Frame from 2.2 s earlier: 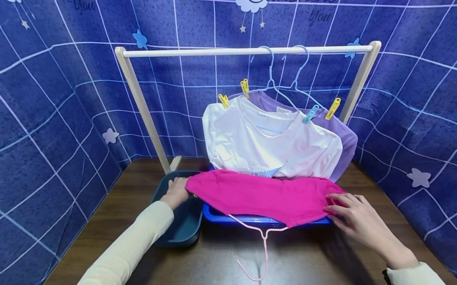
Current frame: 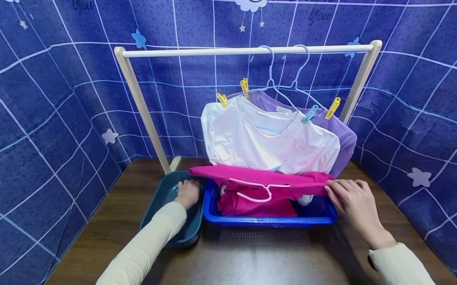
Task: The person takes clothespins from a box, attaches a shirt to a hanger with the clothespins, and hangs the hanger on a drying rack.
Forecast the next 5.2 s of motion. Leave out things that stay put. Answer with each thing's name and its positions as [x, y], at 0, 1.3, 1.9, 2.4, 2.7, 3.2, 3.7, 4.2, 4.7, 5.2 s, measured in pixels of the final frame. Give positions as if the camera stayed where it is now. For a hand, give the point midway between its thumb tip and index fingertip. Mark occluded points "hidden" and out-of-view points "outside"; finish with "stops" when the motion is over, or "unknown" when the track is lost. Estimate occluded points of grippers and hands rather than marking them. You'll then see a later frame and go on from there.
pink wire hanger: [267, 188] [269, 160] [269, 153] [270, 149] [270, 148] stops
yellow clothespin: hidden [192, 188] [183, 171] [188, 150] [199, 148] [211, 151] [215, 152] stops
left hand: [193, 188] [187, 185] [180, 169] [184, 150] [192, 148] [203, 150] stops
right hand: [322, 186] [321, 172] [320, 168] stops

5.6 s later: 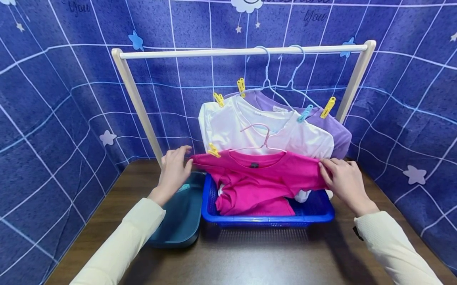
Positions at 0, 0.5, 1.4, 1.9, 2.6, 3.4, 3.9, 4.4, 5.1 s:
light blue clothespin: [185, 187] [185, 187] [185, 187] [185, 187] [186, 188] [186, 182] [179, 173] [182, 157] [203, 139]
left hand: [188, 154] [181, 174] [175, 183] [176, 186] [175, 188] [177, 184] [174, 170] [178, 155] [199, 138]

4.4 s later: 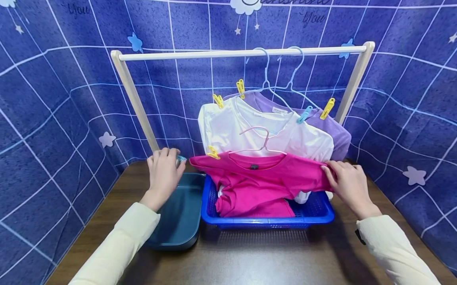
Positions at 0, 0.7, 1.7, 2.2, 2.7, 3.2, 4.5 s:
magenta T-shirt: [256, 184] [256, 183] [258, 184] [275, 189] [248, 175] stops
light blue clothespin: [181, 159] [202, 141] [253, 163] [280, 168] hidden hidden hidden
left hand: [178, 157] [198, 140] [252, 162] [279, 166] [295, 158] [299, 150] [298, 152]

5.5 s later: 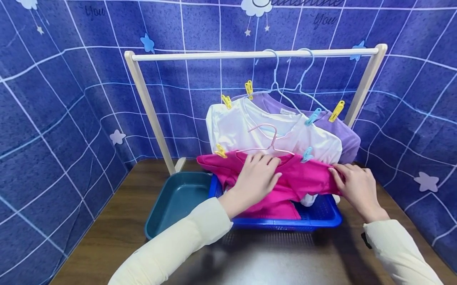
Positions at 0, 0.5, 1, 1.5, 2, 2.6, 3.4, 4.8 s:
magenta T-shirt: [275, 192] [263, 184] [262, 184] [263, 183] [263, 183] [262, 183] [259, 170] [248, 150]
pink wire hanger: [273, 145] [272, 145] [273, 146] [273, 145] [273, 145] [271, 145] [264, 121] [245, 74]
yellow clothespin: [221, 151] [220, 147] [220, 152] [220, 151] [220, 151] [218, 152] [209, 133] [192, 92]
light blue clothespin: [307, 154] [307, 154] [307, 155] [307, 154] [306, 154] [306, 154] [304, 132] [282, 89]
left hand: [274, 168] [241, 162] [214, 152] [200, 154] [200, 157] [198, 158] [186, 144] [167, 107]
right hand: [327, 168] [327, 168] [327, 168] [327, 167] [327, 168] [328, 168] [330, 152] [312, 113]

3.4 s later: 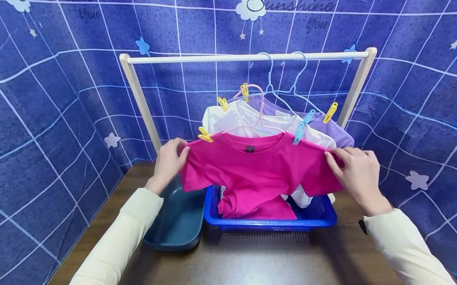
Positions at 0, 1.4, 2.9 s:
magenta T-shirt: [255, 171] [244, 152] [249, 157]
pink wire hanger: [259, 123] [241, 76] [242, 90]
yellow clothespin: [205, 135] [188, 94] [204, 103]
light blue clothespin: [298, 133] [277, 91] [274, 104]
left hand: [183, 146] [163, 109] [177, 125]
right hand: [325, 152] [306, 114] [304, 127]

